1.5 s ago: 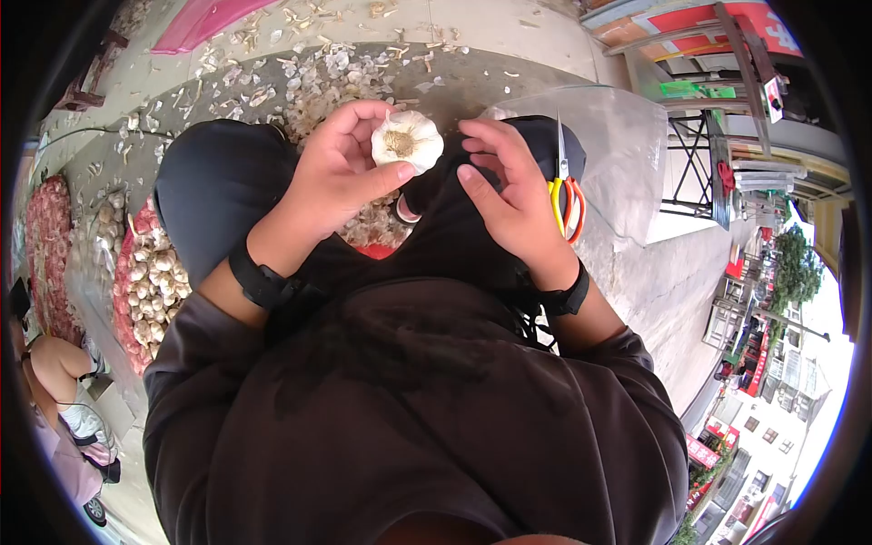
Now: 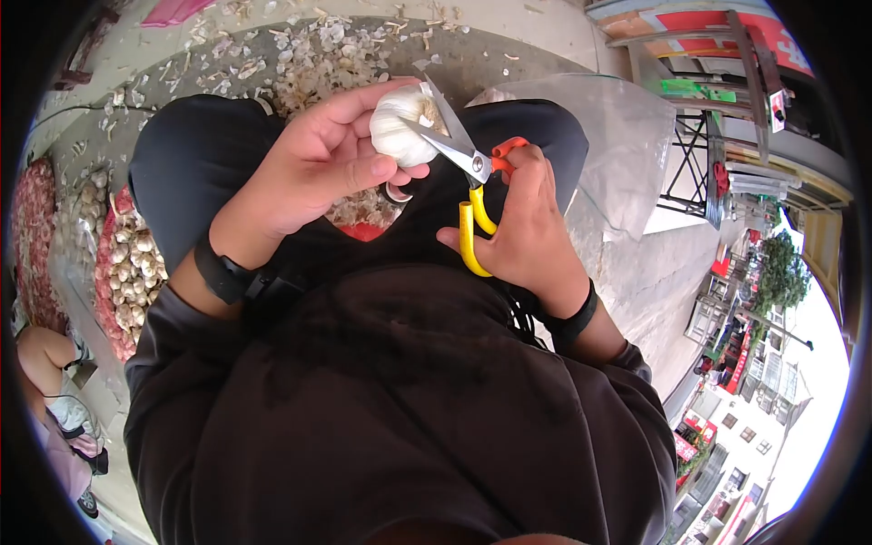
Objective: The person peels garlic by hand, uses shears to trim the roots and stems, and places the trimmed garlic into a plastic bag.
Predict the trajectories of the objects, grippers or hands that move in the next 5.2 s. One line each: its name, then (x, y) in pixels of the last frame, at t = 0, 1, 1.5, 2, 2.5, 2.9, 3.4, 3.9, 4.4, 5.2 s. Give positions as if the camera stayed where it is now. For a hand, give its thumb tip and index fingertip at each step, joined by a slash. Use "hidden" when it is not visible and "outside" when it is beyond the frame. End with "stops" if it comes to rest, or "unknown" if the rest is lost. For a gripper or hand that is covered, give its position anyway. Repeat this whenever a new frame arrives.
white garlic bulb: (405, 125) (374, 124) (350, 112) (347, 105) (367, 121) (360, 137) (358, 148) (378, 135) (381, 161) (445, 168)
shears with yellow and orange handles: (480, 169) (459, 149) (448, 137) (436, 139) (450, 133) (452, 144) (443, 150) (572, 149) (547, 199) (525, 200)
left hand: (392, 163)/(416, 87) (318, 85)/(399, 113) (293, 75)/(385, 112) (366, 133)/(373, 62) (341, 141)/(401, 94) (300, 155)/(400, 118) (264, 163)/(387, 129) (394, 179)/(414, 114) (388, 184)/(397, 151) (447, 189)/(465, 144)
right hand: (449, 229)/(504, 151) (445, 189)/(480, 119) (461, 165)/(468, 119) (443, 169)/(456, 131) (428, 185)/(471, 116) (440, 201)/(469, 122) (430, 187)/(460, 138) (562, 176)/(592, 166) (546, 228)/(566, 213) (461, 213)/(473, 163)

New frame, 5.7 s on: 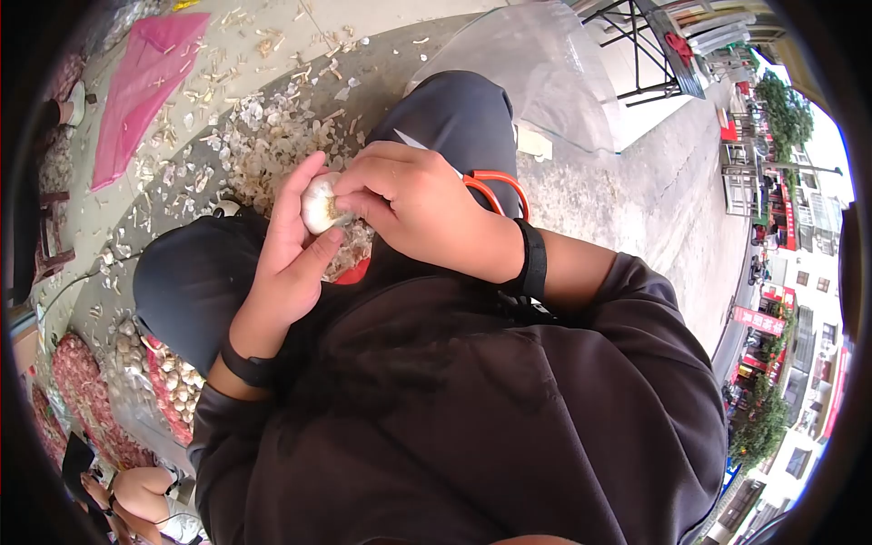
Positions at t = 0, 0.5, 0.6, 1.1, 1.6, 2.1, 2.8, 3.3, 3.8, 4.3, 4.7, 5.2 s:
white garlic bulb: (326, 203) (380, 204) (491, 99) (563, 83) hidden hidden hidden hidden hidden hidden hidden hidden
shears with yellow and orange handles: (466, 178) (466, 178) (466, 178) (466, 178) (466, 178) (432, 200) (426, 203) (449, 170) (366, 201) (420, 101) (473, 136) (471, 142)
white garlic bulb: hidden hidden hidden hidden hidden (242, 354) (179, 336) (73, 234) (275, 185) (289, 172) (296, 180) (332, 203)
left hand: (341, 228)/(323, 154) (324, 241)/(347, 193) (295, 213)/(311, 185) (290, 210)/(297, 200) (106, 333)/(105, 325) (251, 353)/(241, 355) (177, 339)/(175, 333) (36, 259)/(64, 183) (192, 185)/(272, 127) (237, 148)/(296, 127) (332, 197)/(295, 131) (372, 246)/(350, 155)
right hand: (350, 207)/(349, 192) (360, 224)/(340, 177) (448, 119)/(461, 72) (553, 65)/(541, 71) (508, 136)/(514, 135) (493, 204)/(488, 168) (470, 233)/(468, 187) (482, 212)/(477, 153) (381, 256)/(356, 163) (394, 141)/(414, 101) (492, 171)/(496, 125) (341, 247)/(309, 153)

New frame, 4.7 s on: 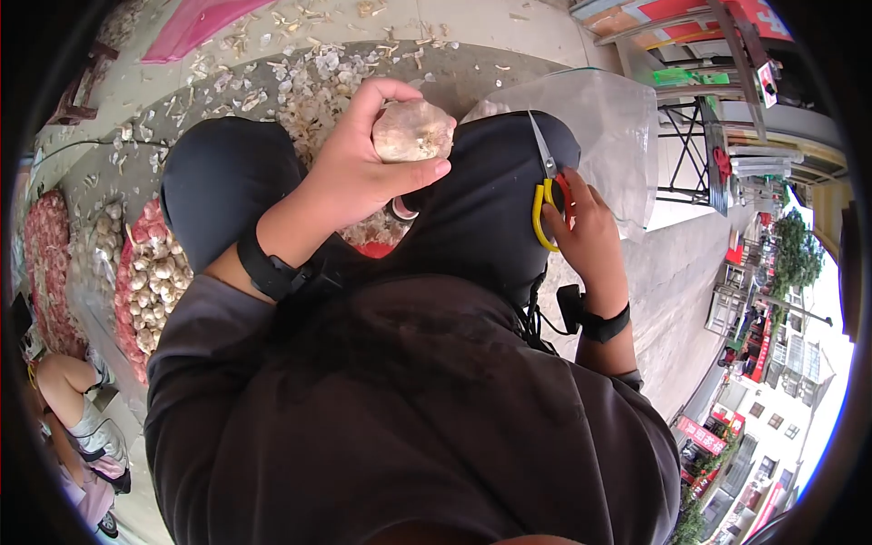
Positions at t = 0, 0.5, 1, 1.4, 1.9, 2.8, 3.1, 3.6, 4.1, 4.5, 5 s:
white garlic bulb: (413, 134) (446, 169) (421, 170) (424, 139) (422, 154) (408, 127) (411, 138) (413, 125) (425, 127) (438, 139) (421, 165)
left hand: (438, 164)/(431, 92) (461, 222)/(466, 138) (433, 216)/(438, 137) (447, 156)/(438, 110) (394, 98)/(422, 118) (388, 92)/(409, 111) (379, 94)/(409, 104) (432, 122)/(427, 96) (406, 125)/(396, 126) (370, 106)/(361, 106) (417, 132)/(428, 151)
right hand: (552, 207)/(570, 171) (438, 210)/(451, 116) (427, 165)/(415, 129) (462, 122)/(423, 101) (423, 140)/(410, 109) (379, 155)/(408, 104) (396, 143)/(409, 100) (431, 123)/(429, 84) (419, 132)/(434, 93) (455, 141)/(449, 97) (442, 143)/(414, 117)

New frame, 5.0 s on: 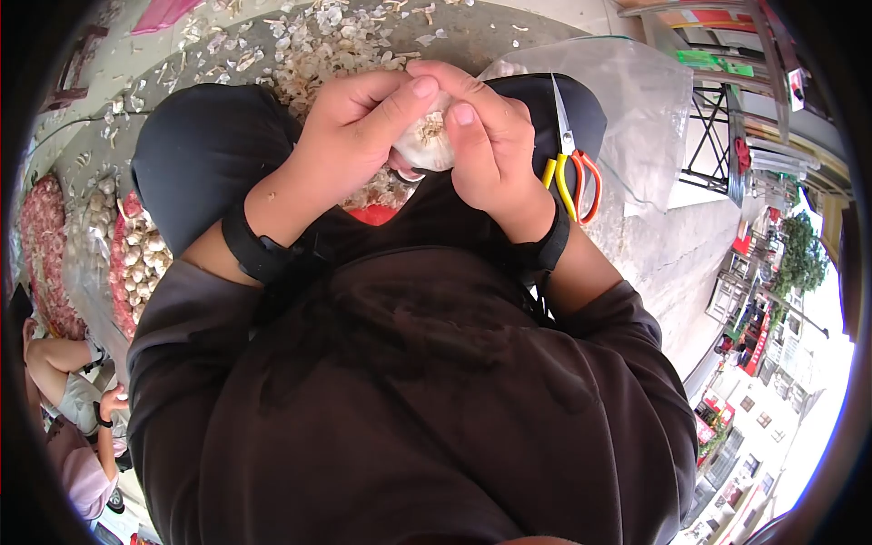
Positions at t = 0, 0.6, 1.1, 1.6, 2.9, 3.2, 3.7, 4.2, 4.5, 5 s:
white garlic bulb: (426, 132) (419, 126) (401, 126) (407, 131) (647, 141) (678, 179) (467, 140) (435, 146) (458, 150) (452, 145)
left hand: (423, 92)/(436, 114) (407, 60)/(428, 75) (364, 37)/(434, 77) (408, 58)/(441, 123) (358, 50)/(330, 8) (399, 78)/(411, 52) (487, 147)/(469, 137) (419, 116)/(411, 132) (436, 106)/(437, 138) (441, 139)/(414, 139)
right hand: (454, 107)/(419, 73) (456, 103)/(429, 54) (402, 113)/(401, 78) (431, 93)/(420, 83) (678, 172)/(621, 87) (639, 179)/(682, 143) (437, 142)/(470, 114) (407, 152)/(443, 69) (416, 160)/(479, 72) (417, 159)/(468, 70)

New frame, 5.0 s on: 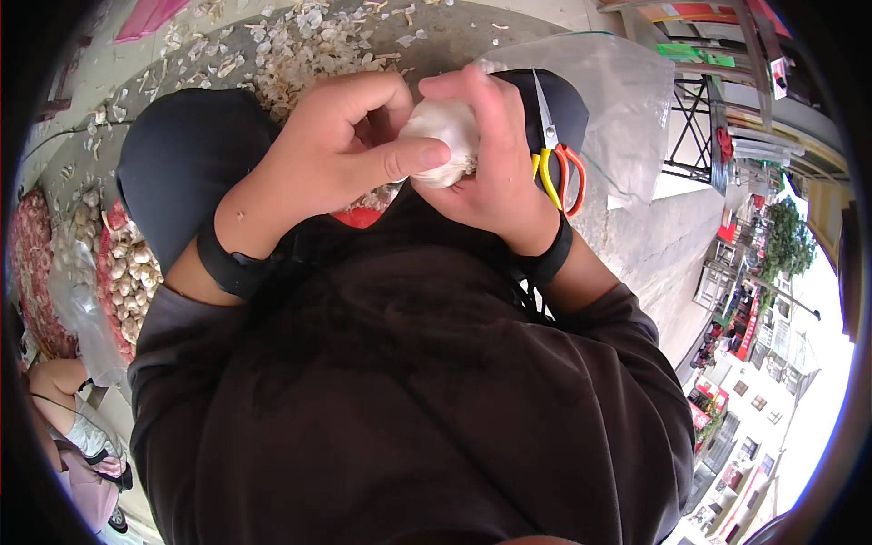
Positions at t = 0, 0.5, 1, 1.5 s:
white garlic bulb: (439, 142) (445, 155) (654, 114) hidden
left hand: (428, 136)/(401, 138) (425, 115)/(410, 137) (416, 135)/(415, 132) (296, 119)/(290, 109)
right hand: (403, 158)/(455, 66) (422, 162)/(458, 74) (665, 104)/(642, 93) (585, 101)/(577, 102)

